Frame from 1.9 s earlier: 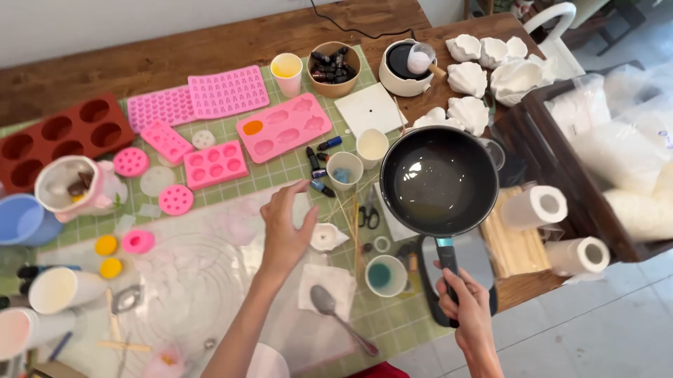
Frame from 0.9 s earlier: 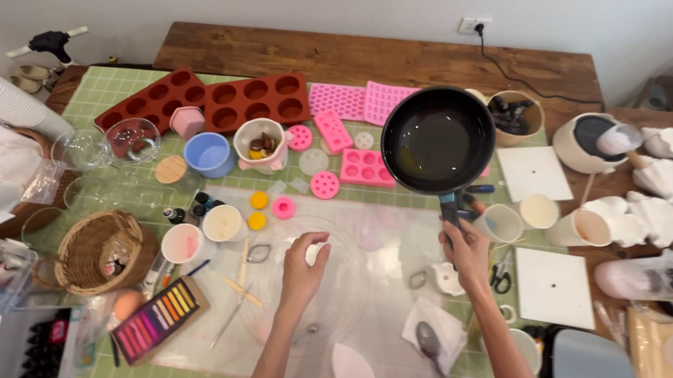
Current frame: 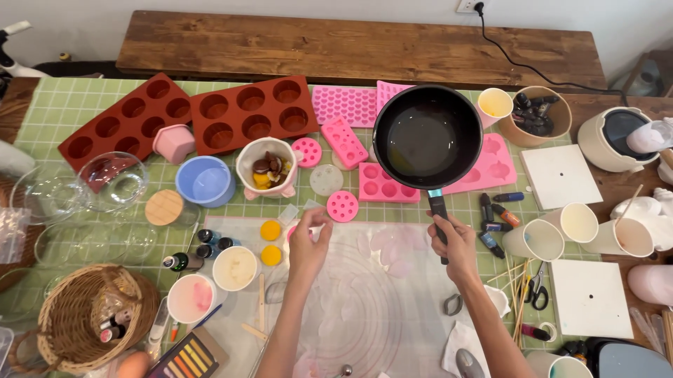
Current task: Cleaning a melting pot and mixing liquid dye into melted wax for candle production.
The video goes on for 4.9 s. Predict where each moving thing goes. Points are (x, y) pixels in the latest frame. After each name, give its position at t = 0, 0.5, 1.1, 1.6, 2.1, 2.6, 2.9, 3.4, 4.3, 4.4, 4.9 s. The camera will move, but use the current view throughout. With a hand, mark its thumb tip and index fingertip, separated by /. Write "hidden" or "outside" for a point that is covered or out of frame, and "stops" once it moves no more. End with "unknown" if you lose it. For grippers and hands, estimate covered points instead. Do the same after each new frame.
black frying pan: (428, 138) (434, 132) (410, 132) (404, 136) (398, 141) (401, 141) (419, 137) (584, 163) outside outside outside
left hand: (330, 226)/(323, 210) (335, 194)/(316, 170) (310, 208)/(301, 184) (312, 207)/(301, 184) (313, 205)/(302, 182) (313, 205)/(303, 181) (315, 202)/(303, 179) (368, 216)/(359, 191) (479, 246)/(471, 232) (481, 233)/(469, 224) (486, 226)/(482, 224)
right hand: (438, 219)/(428, 214) (444, 214)/(436, 212) (426, 212)/(420, 211) (422, 213)/(418, 213) (421, 214)/(418, 217) (423, 215)/(420, 219) (434, 219)/(427, 223) (561, 269)/(546, 256) outside outside outside

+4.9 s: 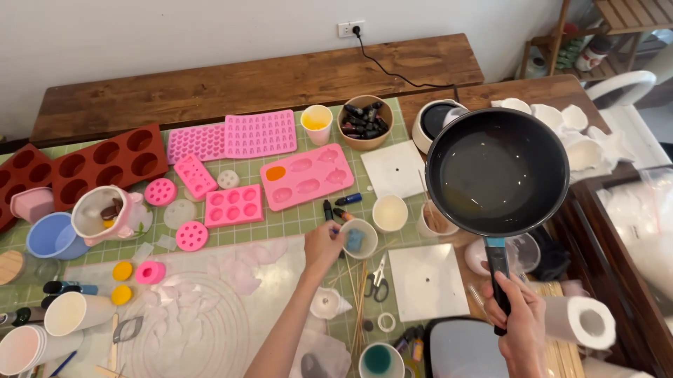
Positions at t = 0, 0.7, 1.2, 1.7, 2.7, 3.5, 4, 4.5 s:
black frying pan: (497, 172) (447, 142) (436, 142) (424, 130) (437, 163) (483, 178) (487, 172) (485, 164)
paper cup with yellow wax: (317, 123) (317, 123) (328, 130) (348, 161) (370, 229) (345, 270) (345, 260) (321, 206)
left hand: (342, 234)/(341, 232) (315, 162)/(316, 164) (322, 141)/(320, 147) (332, 173)/(332, 180) (350, 226)/(351, 232) (323, 265)/(318, 274) (322, 257)/(317, 266) (301, 210)/(298, 217)
right hand: (503, 276)/(490, 268) (455, 235)/(446, 228) (449, 226)/(439, 224) (439, 221)/(431, 213) (457, 280)/(448, 270) (486, 296)/(474, 300) (487, 287)/(476, 288) (483, 274)/(473, 287)

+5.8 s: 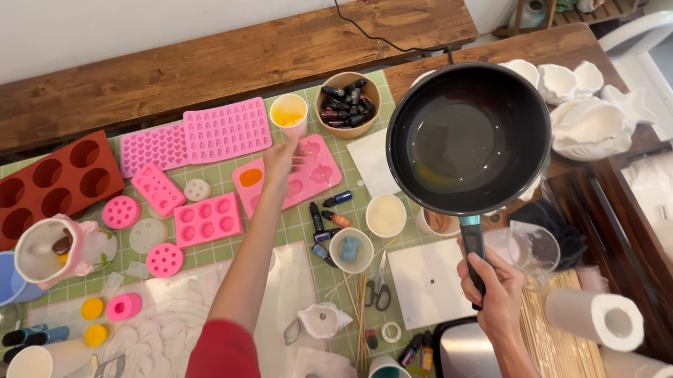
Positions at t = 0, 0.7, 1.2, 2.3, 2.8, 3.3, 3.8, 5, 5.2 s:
black frying pan: (468, 139) hidden outside outside outside outside stops
white toilet paper roll: outside outside outside outside outside outside outside (566, 351) (507, 361)
wad of white tissue paper: hidden hidden hidden hidden hidden hidden hidden (268, 345) outside
left hand: (292, 135)/(300, 149) (236, 261)/(267, 275) (210, 345)/(243, 351) (228, 353)/(261, 358) (239, 345)/(269, 352) (286, 347)/(313, 361) (357, 354)/(375, 370) outside outside/(106, 368)
right hand: (474, 257)/(462, 241) (523, 349)/(505, 331) outside outside/(419, 371) outside outside outside (563, 354)/(583, 327) (519, 361)/(553, 334)

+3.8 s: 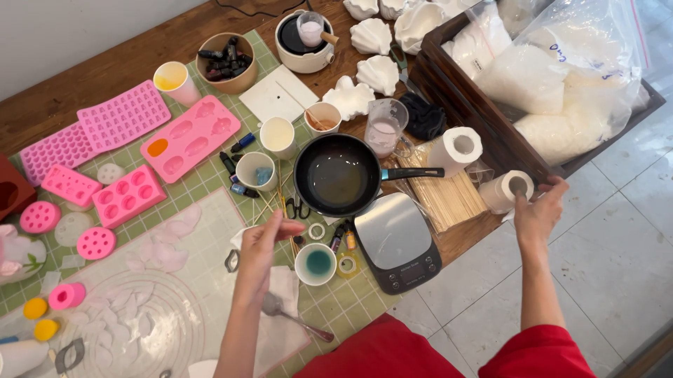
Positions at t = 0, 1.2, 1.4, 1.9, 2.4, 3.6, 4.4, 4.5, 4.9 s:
white toilet paper roll: (507, 192) (400, 147) (368, 168) (349, 165) (339, 161) (500, 190) stops
wad of white tissue paper: hidden (211, 237) (189, 269) (319, 261) (279, 295) (270, 225) (316, 202) (290, 212) (263, 218)
left hand: (276, 213)/(298, 227) (55, 318)/(71, 310) (72, 288)/(73, 280) (284, 245)/(277, 211) (320, 242)/(294, 219) (236, 179)/(244, 178) (313, 211)/(313, 200) (283, 213)/(283, 205) (252, 216)/(250, 204)
right hand: (515, 192)/(549, 177) (389, 142)/(402, 127) (365, 155)/(382, 134) (353, 157)/(378, 135) (340, 156)/(365, 124) (516, 192)/(529, 192) (358, 183)/(351, 173) (392, 174)/(394, 156) (404, 191)/(408, 184)

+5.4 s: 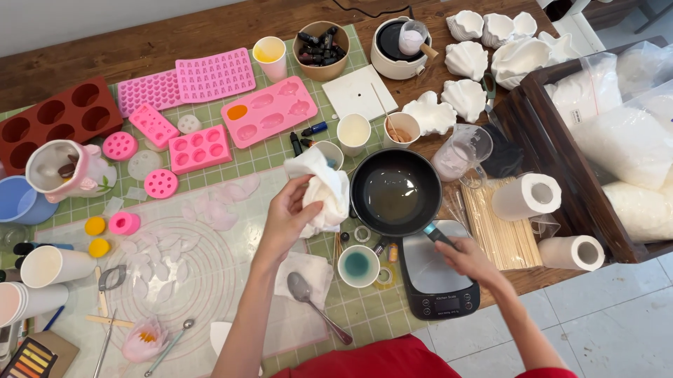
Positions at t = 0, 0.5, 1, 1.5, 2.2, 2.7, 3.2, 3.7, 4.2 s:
black frying pan: (396, 192) (393, 189) (384, 184) (375, 187) (371, 185) (369, 180) (369, 181) (372, 175) (372, 174)
wad of white tissue paper: (322, 192) (386, 169) (395, 199) (391, 206) (386, 204) (383, 188) (377, 187) (387, 199) (385, 191)
left hand: (321, 205)/(315, 177) (375, 184)/(384, 170) (371, 205)/(386, 199) (364, 209)/(376, 205) (361, 205)/(372, 205) (380, 180)/(377, 180) (373, 179)/(375, 177) (372, 203)/(367, 180) (377, 188)/(377, 186)
right hand: (438, 246)/(438, 256) (423, 249)/(426, 261) (421, 250)/(424, 261) (415, 250)/(419, 262) (414, 247)/(422, 262) (414, 245)/(418, 256) (412, 243)/(417, 254) (413, 240)/(418, 251) (411, 242)/(416, 247)

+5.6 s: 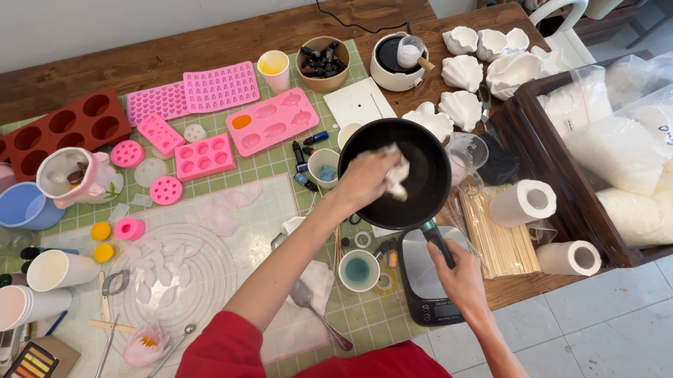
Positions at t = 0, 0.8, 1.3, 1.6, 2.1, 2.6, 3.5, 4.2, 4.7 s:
black frying pan: (395, 174) (380, 158) (384, 163) (387, 162) (391, 161) (390, 171) (392, 167) (389, 178) (397, 190)
wad of white tissue paper: (395, 173) (413, 177) (384, 151) (381, 139) (411, 199) (376, 136) (389, 147) (405, 180) (301, 200)
left hand: (388, 181)/(396, 166) (418, 180)/(407, 168) (383, 156)/(378, 137) (375, 150)/(377, 130) (411, 209)/(416, 193) (383, 161)/(380, 150) (381, 157)/(392, 138) (395, 188)/(399, 168) (277, 207)/(289, 187)
right hand: (430, 246)/(435, 255) (414, 236)/(420, 235) (415, 238)/(418, 243) (416, 240)/(419, 244) (425, 240)/(428, 244) (429, 242)/(432, 250) (427, 244)/(431, 248) (427, 251)/(433, 258) (419, 251)/(416, 261)

